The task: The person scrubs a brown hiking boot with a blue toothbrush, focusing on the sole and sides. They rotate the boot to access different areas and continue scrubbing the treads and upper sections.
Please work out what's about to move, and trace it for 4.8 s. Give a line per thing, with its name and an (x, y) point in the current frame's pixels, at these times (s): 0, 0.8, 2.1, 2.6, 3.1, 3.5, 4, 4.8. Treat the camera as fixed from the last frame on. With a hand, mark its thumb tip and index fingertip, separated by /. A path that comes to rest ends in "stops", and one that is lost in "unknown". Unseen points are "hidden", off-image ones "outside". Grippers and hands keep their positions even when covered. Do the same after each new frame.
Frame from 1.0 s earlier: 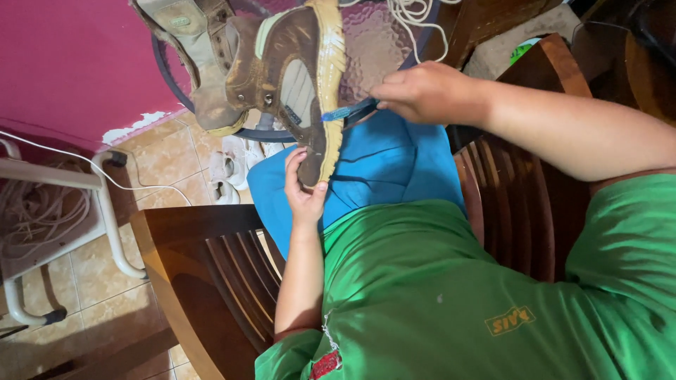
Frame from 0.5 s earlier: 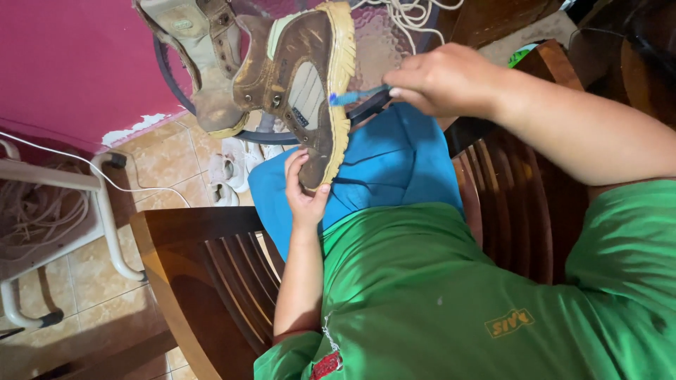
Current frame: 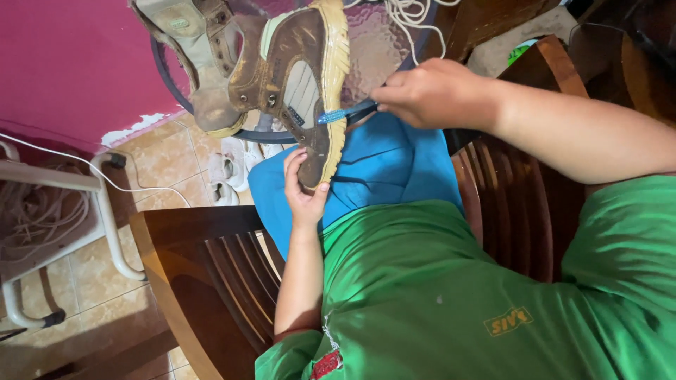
brown hiking boot: (305, 84) (308, 82) (298, 84) (293, 85) (293, 81) (311, 83) (322, 89) (324, 89)
blue toothbrush: (354, 110) (365, 60) (353, 113) (349, 92) (340, 103) (346, 79) (344, 87) (340, 105)
left hand: (324, 183)/(307, 155) (324, 182)/(307, 155) (313, 183)/(302, 154) (305, 183)/(292, 155) (292, 183)/(275, 153) (302, 180)/(288, 151) (299, 175)/(299, 146) (308, 176)/(301, 145)
right hand: (386, 102)/(384, 95) (396, 73)/(395, 59) (382, 105)/(379, 104) (377, 97)/(376, 95) (367, 110)/(368, 105) (369, 92)/(373, 99) (375, 98)/(375, 96) (367, 109)/(376, 113)

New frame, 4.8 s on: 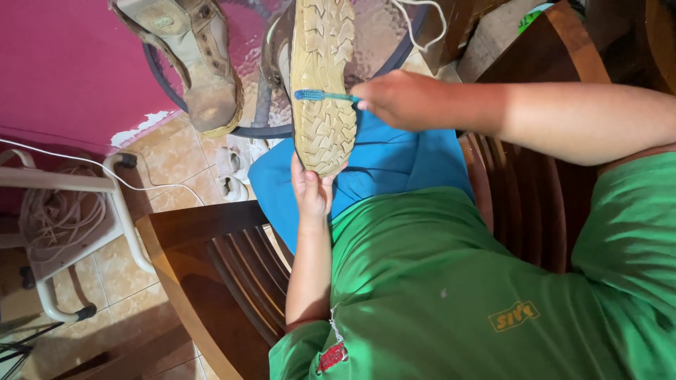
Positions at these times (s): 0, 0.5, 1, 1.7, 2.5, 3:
blue toothbrush: (336, 96) (340, 78) (332, 92) (338, 94) (344, 74) hidden
right hand: (365, 98)/(374, 102) (367, 94)/(369, 96) (364, 101)/(369, 101) (367, 95)/(367, 94) (377, 75)/(377, 66) unknown

